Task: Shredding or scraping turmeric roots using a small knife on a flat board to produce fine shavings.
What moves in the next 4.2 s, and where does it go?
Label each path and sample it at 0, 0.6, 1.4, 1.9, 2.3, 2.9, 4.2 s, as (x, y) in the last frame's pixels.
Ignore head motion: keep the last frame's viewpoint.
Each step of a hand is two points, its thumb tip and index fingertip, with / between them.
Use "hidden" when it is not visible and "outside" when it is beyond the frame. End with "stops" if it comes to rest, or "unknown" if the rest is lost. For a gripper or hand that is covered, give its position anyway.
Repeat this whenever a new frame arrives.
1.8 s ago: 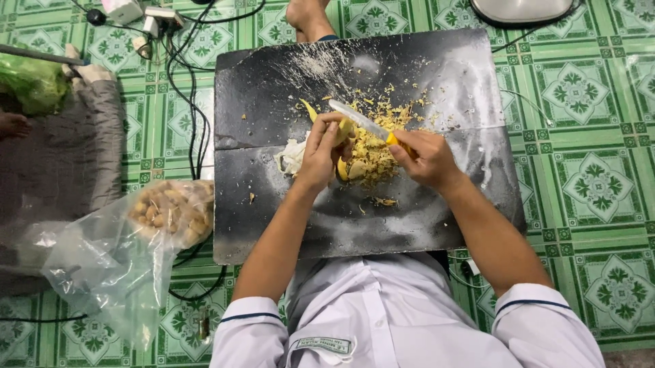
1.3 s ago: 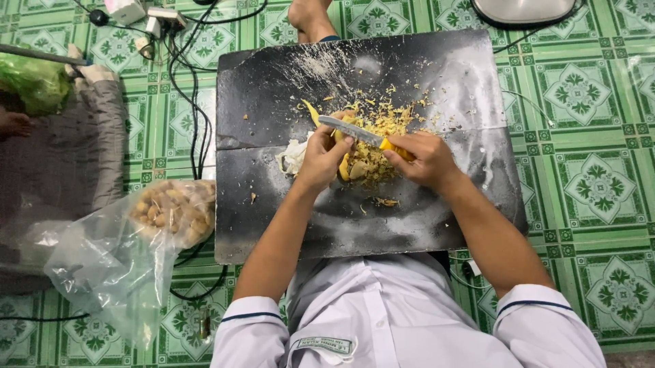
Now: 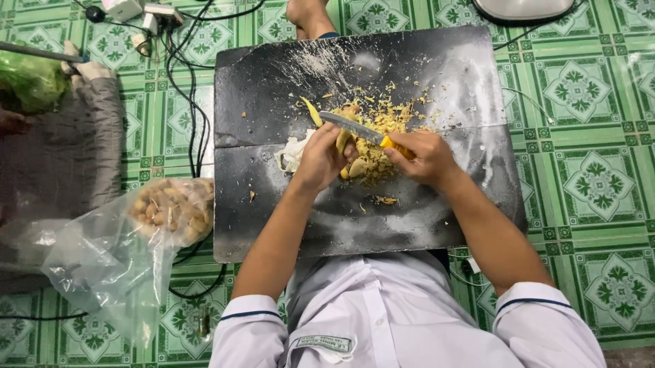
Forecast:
left hand: (337, 126)/(349, 117) (346, 128)/(357, 127) (348, 129)/(358, 124) (349, 133)/(358, 106) (346, 133)/(361, 113) (346, 129)/(360, 125) (349, 133)/(361, 115)

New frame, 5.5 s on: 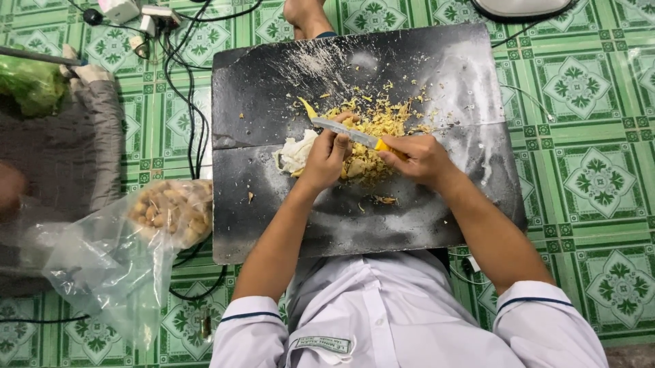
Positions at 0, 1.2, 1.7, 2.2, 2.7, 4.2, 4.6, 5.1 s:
small knife with yellow handle: (366, 140) (367, 139) (368, 137) (366, 140) (367, 140) (371, 135) (374, 128) (377, 121)
peeled yellow turmeric root piece: (344, 132) (344, 132) (343, 133) (344, 133) (345, 129) (330, 127) (328, 126) (341, 127)
left hand: (343, 132)/(360, 118) (345, 131)/(358, 118) (344, 129)/(358, 118) (345, 132)/(357, 117) (345, 130)/(358, 114) (353, 127)/(329, 96) (349, 125)/(328, 98) (351, 130)/(340, 100)
right hand: (381, 153)/(383, 138) (381, 153)/(382, 139) (382, 151)/(384, 136) (381, 154)/(382, 140) (382, 153)/(379, 141) (382, 147)/(383, 134) (387, 144)/(390, 133) (387, 139)/(394, 128)

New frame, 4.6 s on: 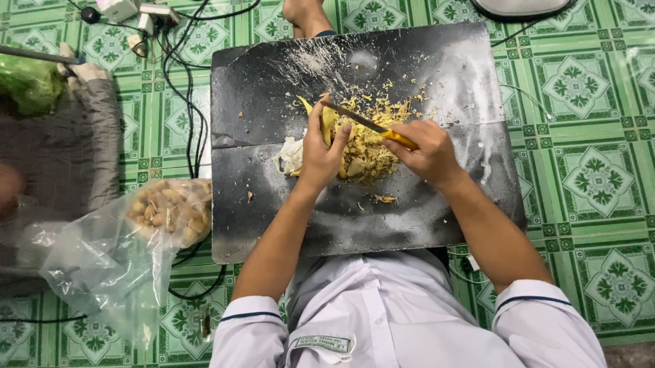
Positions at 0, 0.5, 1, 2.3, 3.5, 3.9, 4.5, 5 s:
peeled yellow turmeric root piece: (327, 125) (340, 126) (334, 131) (349, 121) (322, 115) (325, 114) (325, 116) (328, 120)
left hand: (349, 124)/(327, 97) (350, 129)/(340, 99) (350, 128)/(349, 111) (354, 138)/(360, 135) (333, 118)/(331, 101) (331, 119)/(339, 111) (340, 124)/(332, 108) (351, 128)/(331, 105)
right hand: (387, 143)/(390, 132) (386, 138)/(394, 127) (388, 142)/(384, 127) (379, 149)/(377, 119) (395, 129)/(392, 121) (390, 133)/(385, 122) (391, 132)/(389, 118) (389, 135)/(386, 123)

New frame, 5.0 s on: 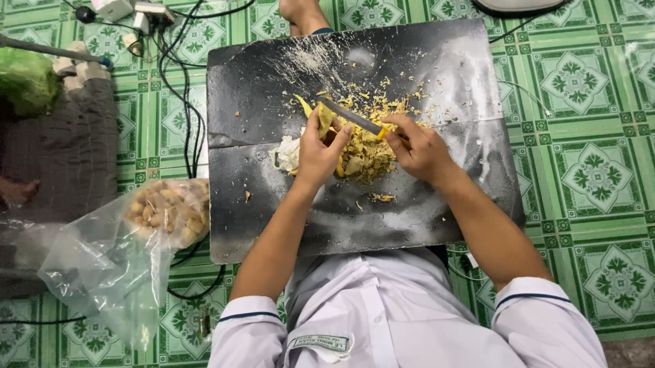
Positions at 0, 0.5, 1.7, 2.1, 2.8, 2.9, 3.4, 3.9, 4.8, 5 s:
small knife with yellow handle: (372, 127) (372, 124) (389, 113) (435, 97) (426, 113) (422, 118) (405, 122) (367, 131) stops
peeled yellow turmeric root piece: (325, 119) (328, 120) (333, 115) (344, 124) stops
left hand: (348, 127)/(328, 104) (345, 127)/(332, 105) (339, 122)/(333, 103) (352, 132)/(336, 108) (348, 130)/(333, 103) (347, 130)/(332, 104) (350, 133)/(345, 108) (354, 143)/(354, 113) (348, 132)/(362, 120) (352, 133)/(357, 111)
right hand: (387, 133)/(384, 120) (388, 133)/(385, 119) (393, 126)/(392, 121) (421, 108)/(417, 104) (405, 124)/(405, 113) (404, 126)/(403, 117) (391, 130)/(395, 117) (379, 143)/(379, 127) stops

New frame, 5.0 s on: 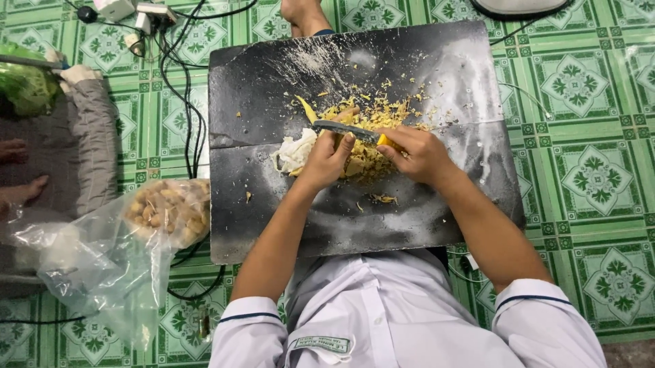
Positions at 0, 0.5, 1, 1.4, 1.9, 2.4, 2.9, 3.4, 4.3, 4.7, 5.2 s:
small knife with yellow handle: (368, 135) (366, 135) (369, 135) (366, 136) (368, 133) (370, 136) (372, 131) (384, 123) (386, 128) (383, 128) (377, 132)
left hand: (353, 133)/(358, 111) (352, 131)/(346, 160) (356, 130)/(348, 131) (352, 133)/(351, 122) (351, 134)/(350, 138) (348, 130)/(354, 110) (347, 131)/(349, 118) (348, 127)/(349, 109) (367, 147)/(374, 128) (357, 135)/(354, 111) (348, 132)/(344, 103)
right hand: (380, 147)/(378, 132) (380, 145)/(377, 130) (380, 145)/(379, 131) (380, 147)/(378, 131) (380, 144)/(379, 128) (381, 146)/(378, 133) (382, 143)/(382, 127) (394, 136)/(385, 121) (379, 144)/(382, 139) (382, 140)/(389, 140) (384, 145)/(385, 134)

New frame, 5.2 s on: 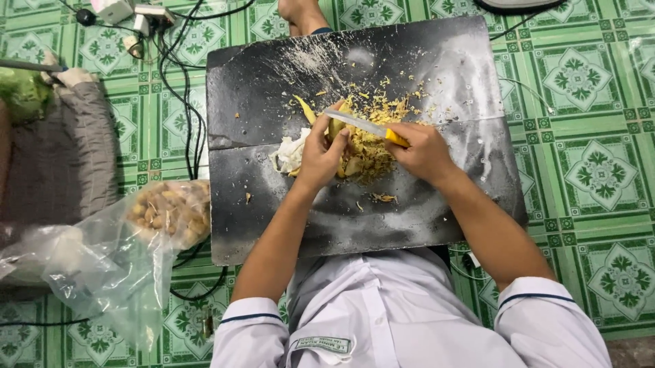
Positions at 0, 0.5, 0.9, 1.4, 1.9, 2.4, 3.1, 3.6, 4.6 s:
peeled yellow turmeric root piece: (340, 122) (343, 120) (345, 120) (342, 127) (344, 124) (341, 127) (325, 123) (325, 124) (344, 120)
left hand: (345, 131)/(342, 101) (345, 134)/(342, 105) (351, 136)/(344, 108) (349, 133)/(350, 117) (351, 131)/(351, 108) (350, 131)/(348, 112) (349, 127)/(323, 99) (350, 131)/(324, 98) (350, 136)/(345, 106)
right hand: (382, 143)/(383, 132) (382, 144)/(380, 129) (374, 145)/(380, 132) (375, 144)/(380, 133) (375, 147)/(377, 135) (376, 145)/(380, 129) (382, 131)/(378, 115) (381, 132)/(377, 115) (378, 143)/(376, 129)

